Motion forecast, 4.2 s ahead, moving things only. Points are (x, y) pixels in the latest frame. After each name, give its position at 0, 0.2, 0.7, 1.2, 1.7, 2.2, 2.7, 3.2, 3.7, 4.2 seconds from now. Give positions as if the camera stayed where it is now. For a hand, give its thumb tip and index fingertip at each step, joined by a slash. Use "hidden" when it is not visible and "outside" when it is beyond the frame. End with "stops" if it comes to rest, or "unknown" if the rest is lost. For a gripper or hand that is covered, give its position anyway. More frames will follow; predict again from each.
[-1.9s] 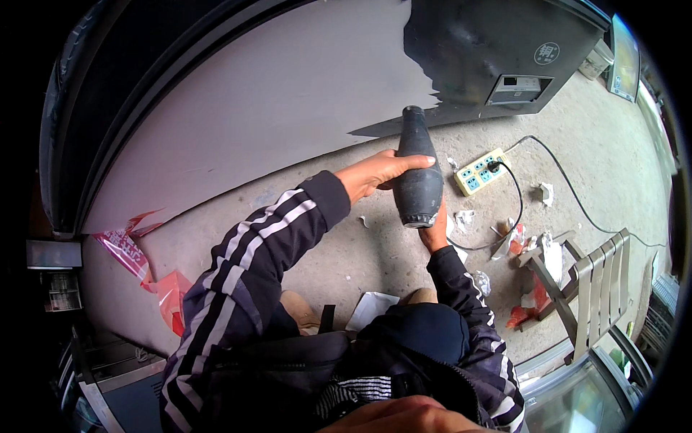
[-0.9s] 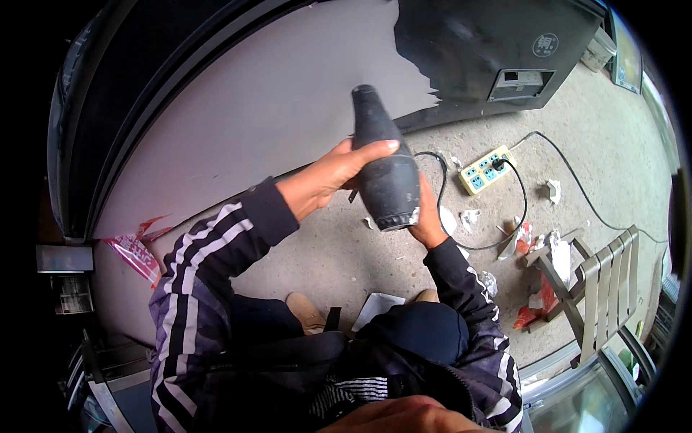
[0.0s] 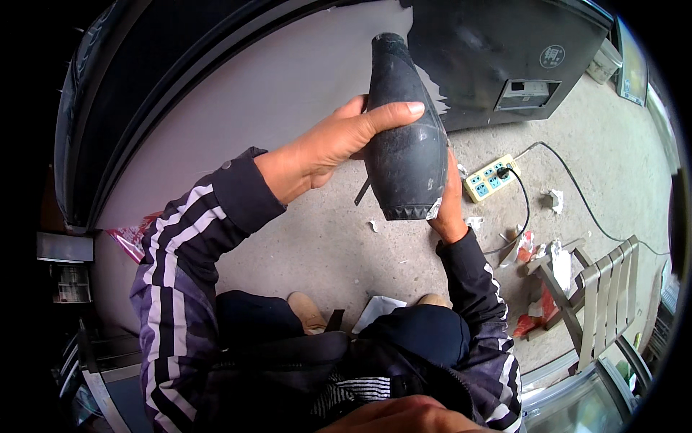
black hair dryer: (402, 135) (383, 133) (336, 166) (309, 193) (285, 209) (326, 186) (339, 175) (347, 158) (319, 226) (305, 247)
left hand: (412, 108)/(399, 117) (385, 101)/(377, 111) (335, 132)/(346, 146) (300, 176)/(310, 170) (266, 198)/(285, 182) (287, 191)/(332, 152) (310, 155)/(354, 145) (324, 139)/(361, 121) (324, 218)/(334, 216) (304, 237)/(303, 235)
right hand: (413, 172)/(425, 145) (405, 167)/(411, 137) (364, 197)/(370, 170) (349, 228)/(350, 197) (329, 239)/(330, 209) (360, 230)/(372, 199) (366, 228)/(380, 202) (381, 209)/(393, 175) (359, 251)/(365, 223) (417, 73)/(414, 62)

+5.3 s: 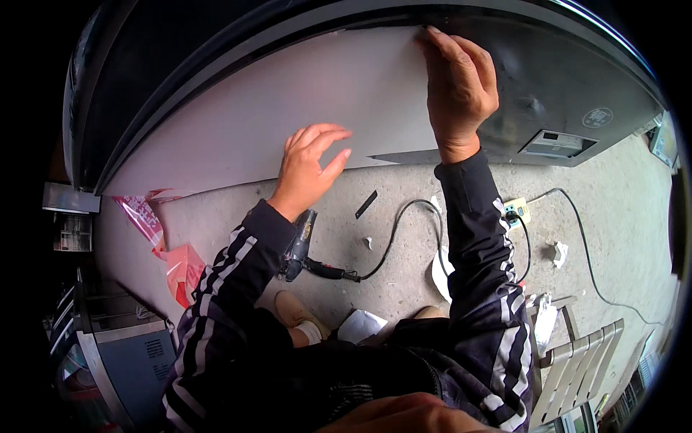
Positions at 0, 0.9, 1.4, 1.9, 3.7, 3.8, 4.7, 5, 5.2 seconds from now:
thin black scraper blade: (367, 205) (370, 196) (394, 180) (391, 132) (449, 54) (448, 55) (398, 83) (420, 65) (417, 44)
left hand: (345, 153)/(348, 135) (368, 205)/(359, 198) (391, 187)/(389, 182) (398, 137)/(398, 131) (294, 86)/(270, 81) (295, 86)/(270, 81) (367, 108)/(360, 73) (389, 70)/(382, 57) (384, 45)/(368, 33)
right hand: (423, 42)/(431, 32) (435, 137)/(433, 126) (427, 160)/(431, 150) (418, 145)/(425, 130) (452, 76)/(459, 49) (452, 76)/(459, 49) (424, 96)/(430, 88) (443, 69)/(460, 67) (441, 50)/(456, 50)

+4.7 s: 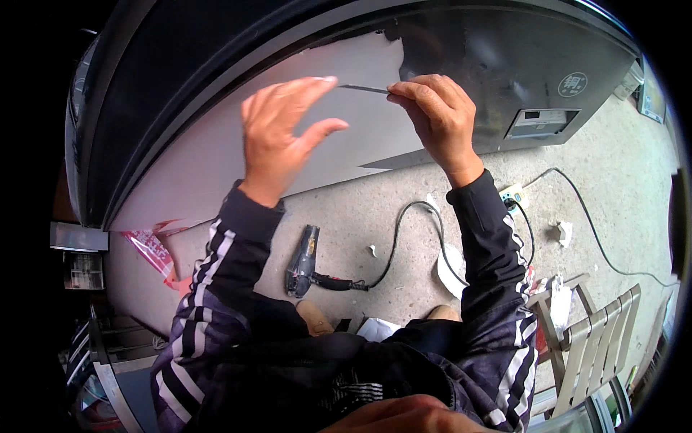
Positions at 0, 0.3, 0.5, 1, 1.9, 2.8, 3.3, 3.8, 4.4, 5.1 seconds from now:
thin black scraper blade: (365, 89) (378, 68) (371, 48) (362, 29) (365, 27) (361, 26) (365, 34) (375, 24) (362, 27) (364, 28)
left hand: (340, 117)/(328, 85) (354, 79)/(345, 68) (345, 57)/(329, 48) (338, 44)/(314, 49) (346, 44)/(317, 48) (345, 44)/(315, 48) (348, 49)/(320, 53) (353, 37)/(328, 44) (340, 41)/(314, 47) (341, 43)/(316, 48)
right hand: (394, 97)/(396, 88) (404, 68)/(421, 63) (399, 51)/(415, 48) (392, 19)/(417, 20) (397, 22)/(422, 27) (394, 16)/(421, 22) (395, 25)/(421, 31) (405, 18)/(430, 26) (391, 19)/(420, 27) (393, 19)/(420, 26)

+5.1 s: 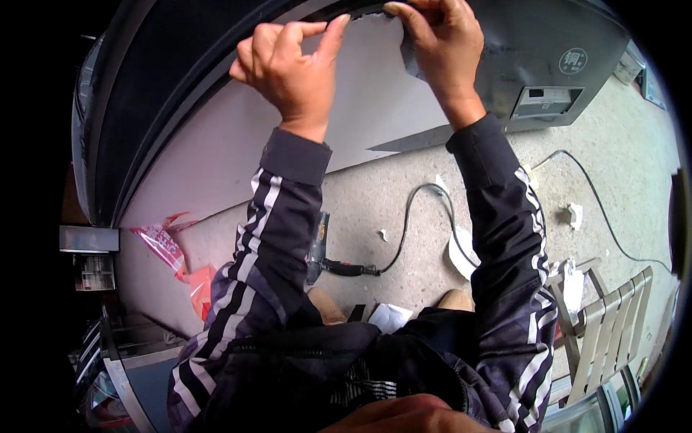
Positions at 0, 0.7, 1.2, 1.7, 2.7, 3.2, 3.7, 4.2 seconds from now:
thin black scraper blade: (365, 10) (364, 10) (356, 11) (374, 5) (389, 7) (382, 10) (395, 9) (393, 19)
left hand: (344, 25)/(319, 31) (345, 23)/(320, 29) (338, 28)/(313, 34) (351, 22)/(329, 26) (364, 18)/(339, 20) (358, 18)/(334, 21) (369, 16)/(344, 12) (369, 22)/(344, 17)
right hand: outside/(419, 5) outside/(415, 3) outside/(411, 5) outside/(426, 4) outside/(443, 2) (409, 8)/(437, 21) (420, 9)/(442, 22) (411, 25)/(430, 32)

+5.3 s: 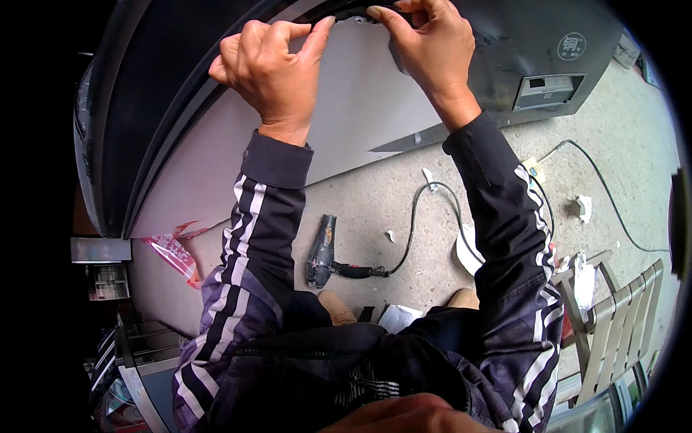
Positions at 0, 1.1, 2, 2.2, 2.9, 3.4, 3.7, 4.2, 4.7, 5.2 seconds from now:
thin black scraper blade: (350, 13) (387, 13) (386, 20) (389, 10) (374, 16) (383, 22) (373, 59) (322, 145) (325, 156) (331, 159)
left hand: (329, 25)/(304, 31) (369, 17)/(340, 11) (367, 25)/(342, 20) (366, 16)/(340, 11) (352, 19)/(322, 16) (360, 26)/(338, 18) (341, 78)/(322, 77) (298, 161)/(281, 164) (301, 171)/(286, 174) (307, 174)/(291, 174)
right hand: (379, 5)/(409, 12) (407, 17)/(429, 25) (405, 26)/(428, 36) (414, 12)/(438, 27) (393, 20)/(421, 32) (401, 31)/(425, 41) (408, 48)/(418, 38) (389, 30)/(389, 28) (394, 38)/(390, 34) (354, 67)/(365, 52)

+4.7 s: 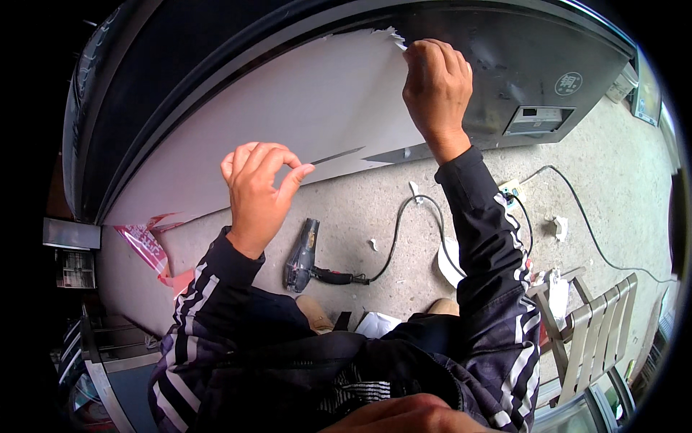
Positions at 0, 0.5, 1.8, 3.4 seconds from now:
right hand: (415, 55)/(414, 51) (375, 75)/(389, 63) (396, 65)/(396, 60) (405, 49)/(410, 37)

